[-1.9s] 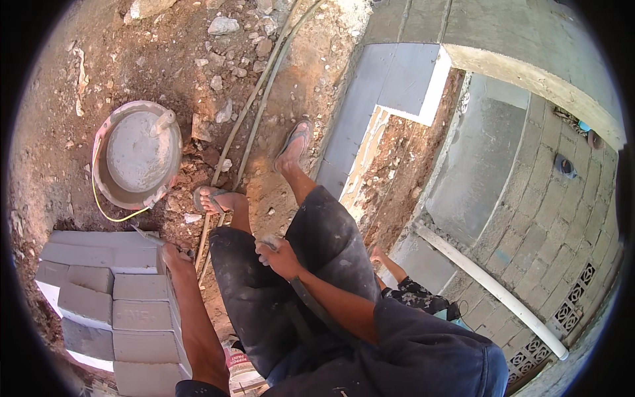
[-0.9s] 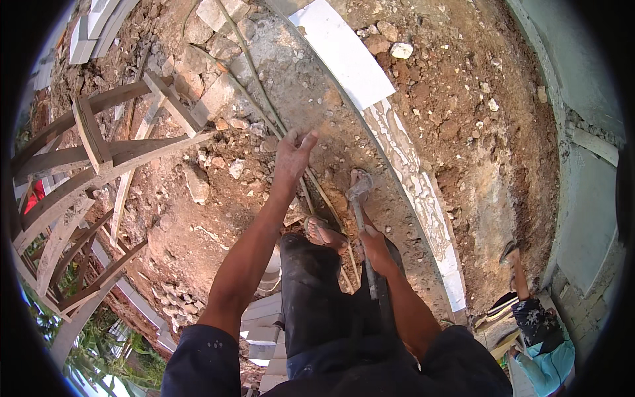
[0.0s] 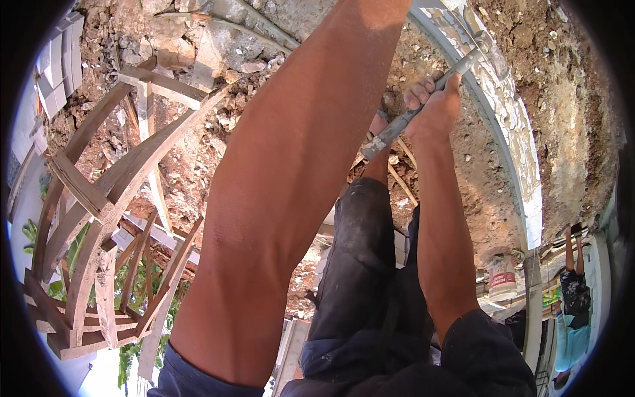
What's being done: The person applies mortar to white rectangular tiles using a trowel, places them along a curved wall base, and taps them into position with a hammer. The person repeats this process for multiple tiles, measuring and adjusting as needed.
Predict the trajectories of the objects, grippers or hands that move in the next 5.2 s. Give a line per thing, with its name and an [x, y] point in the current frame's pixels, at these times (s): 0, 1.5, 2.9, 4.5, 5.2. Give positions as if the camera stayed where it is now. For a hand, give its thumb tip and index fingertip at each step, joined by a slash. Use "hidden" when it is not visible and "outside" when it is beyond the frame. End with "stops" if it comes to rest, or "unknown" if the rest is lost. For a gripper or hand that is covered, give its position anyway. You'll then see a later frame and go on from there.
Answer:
metal-handled hatchet hammer: [429, 93] [438, 87] [423, 83] [408, 71] [392, 167]
right hand: [459, 77]/[435, 75] [462, 70]/[436, 73] [443, 62]/[421, 73] [425, 55]/[399, 68] [395, 203]/[396, 204]

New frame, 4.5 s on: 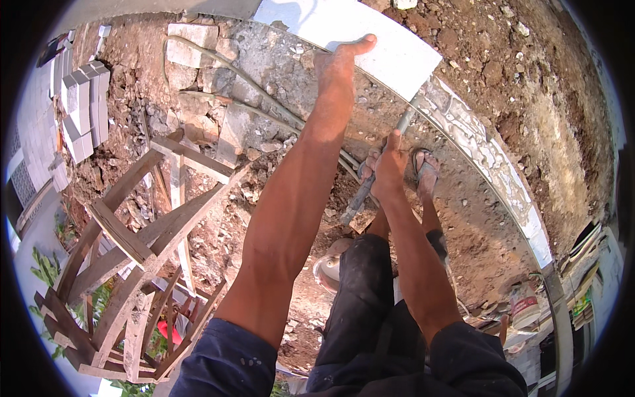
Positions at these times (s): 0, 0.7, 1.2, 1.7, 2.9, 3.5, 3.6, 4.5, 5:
metal-handled hatchet hammer: [390, 147] [389, 224] [438, 103] [403, 76] [408, 142] [409, 227] [414, 233] [395, 232] [395, 232]
left hand: [372, 39]/[347, 44] [369, 38]/[346, 41] [339, 20]/[315, 34] [338, 21]/[321, 31] [301, 36]/[284, 52] [327, 58]/[297, 77] [351, 129]/[323, 130] [453, 321]/[455, 312] [489, 367]/[493, 357]
right hand: [401, 131]/[383, 146] [395, 252]/[398, 253] [432, 164]/[424, 174] [397, 122]/[398, 144] [403, 149]/[391, 151] [410, 237]/[413, 241] [415, 238]/[418, 241] [413, 267]/[416, 257] [357, 395]/[365, 380]

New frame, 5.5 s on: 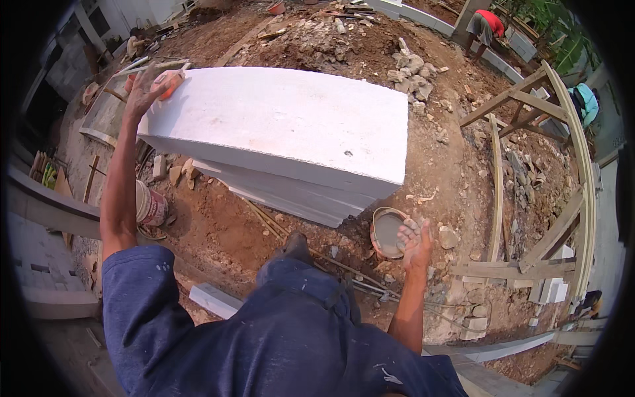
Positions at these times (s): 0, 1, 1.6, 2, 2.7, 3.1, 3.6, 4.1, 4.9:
orange tape measure: [168, 84] [452, 211] [349, 145] [356, 148] hidden hidden hidden hidden hidden
white rectangular block: [283, 127] [283, 127] [220, 174] [243, 159] [273, 130] [280, 152] [289, 157] [297, 158] [327, 277]
left hand: [164, 84]/[152, 69] [420, 225]/[478, 205] [146, 114]/[135, 112] [138, 119]/[127, 120] [145, 110]/[145, 116] [151, 103]/[166, 117] [159, 101]/[177, 105] [150, 63]/[167, 69] [460, 255]/[440, 232]
right hand: [426, 223]/[413, 220] [450, 215]/[449, 199] [347, 145]/[354, 146] [365, 153]/[365, 159] [412, 139]/[387, 132] [436, 154]/[406, 147] [427, 148]/[401, 149] [454, 195]/[429, 179] [251, 384]/[259, 371]

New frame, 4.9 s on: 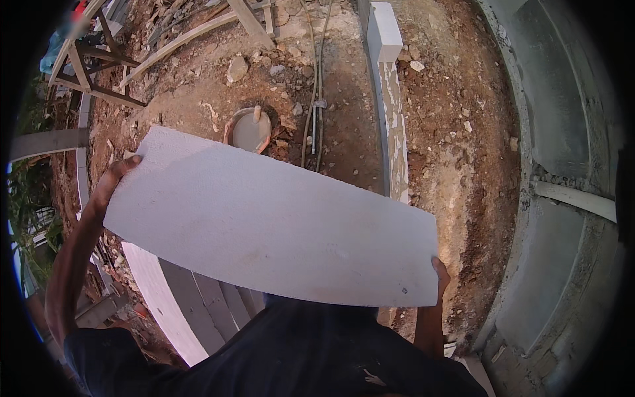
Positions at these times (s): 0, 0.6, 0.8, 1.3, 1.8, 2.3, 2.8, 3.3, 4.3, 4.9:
mortar trowel: [257, 115] [257, 115] [257, 115] [257, 115] [257, 115] [251, 133] [251, 124] [258, 121] [383, 139] [350, 198]
white rectangular block: [270, 223] [349, 224] [360, 213] [354, 170] [349, 152] [356, 155] [349, 152] [348, 149] [358, 151] [355, 148]
left hand: [137, 159]/[151, 170] [335, 159]/[323, 161] [349, 157]/[340, 158] [324, 170]/[327, 154] [354, 174]/[346, 134] [366, 172]/[350, 131] [357, 167]/[346, 130] [354, 165]/[347, 127] [334, 166]/[324, 133] [329, 165]/[323, 134]
right hand: [434, 258]/[418, 248] [392, 266]/[401, 274] [380, 229]/[400, 242] [362, 178]/[391, 190] [307, 103]/[319, 97] [252, 130]/[258, 123] [263, 121]/[267, 116] [269, 118]/[282, 120] [397, 152]/[397, 138] [349, 222]/[358, 213]

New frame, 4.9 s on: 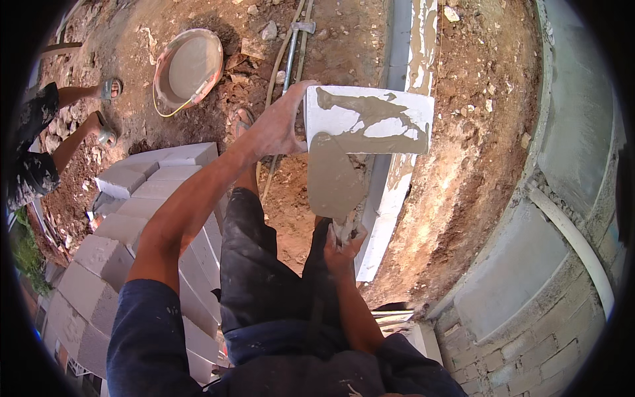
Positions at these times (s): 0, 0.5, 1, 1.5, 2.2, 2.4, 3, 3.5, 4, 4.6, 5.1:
mortar trowel: [339, 197] [399, 159] [428, 155] [446, 223] [204, 61] [213, 49] [432, 134] [452, 156] [477, 169] [202, 53] [204, 64]
white rectangular block: [368, 121] [362, 133] [370, 123] [374, 111] [307, 116] [329, 116] [368, 133] [358, 131] [362, 121] [342, 139] [326, 133]
left hand: [317, 146]/[316, 86] [316, 155]/[316, 98] [319, 145]/[317, 85] [322, 139]/[317, 74] [361, 155]/[365, 113] [355, 148]/[362, 105] [322, 154]/[317, 95] [323, 138]/[315, 97] [317, 120]/[318, 95] [327, 188]/[331, 145] [289, 178]/[295, 131]
right hand: [332, 229]/[347, 220] [436, 208]/[413, 210] [394, 195]/[412, 185] [403, 236]/[415, 227] [220, 61]/[227, 54] [230, 44]/[246, 41] [474, 182]/[481, 154] [464, 175]/[468, 158] [475, 195]/[485, 178] [241, 63]/[244, 56] [416, 85]/[402, 68]

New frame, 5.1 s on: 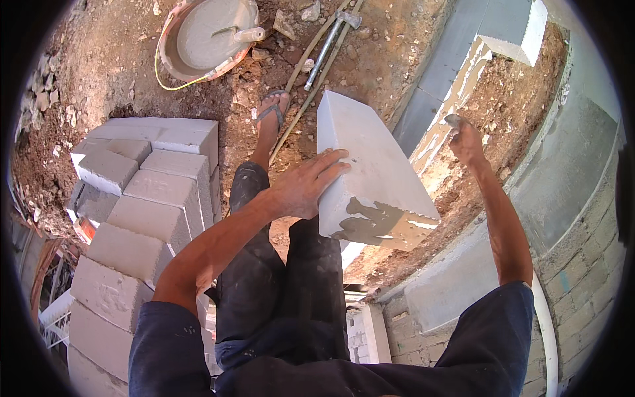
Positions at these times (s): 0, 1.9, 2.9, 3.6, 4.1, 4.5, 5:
white rectangular block: [372, 174] [285, 113] [502, 196] [474, 120] stops
left hand: [322, 205]/[345, 166] [248, 100]/[255, 99] [336, 125]/[322, 121] [210, 167]/[205, 156] [213, 181]/[207, 173] [262, 155]/[251, 147] [384, 178]/[379, 170]
right hand: [451, 136]/[443, 113] [330, 179]/[382, 143] [483, 230]/[507, 227] [462, 136]/[483, 147] [464, 128]/[481, 137] [462, 129]/[484, 138] [466, 125]/[484, 136]

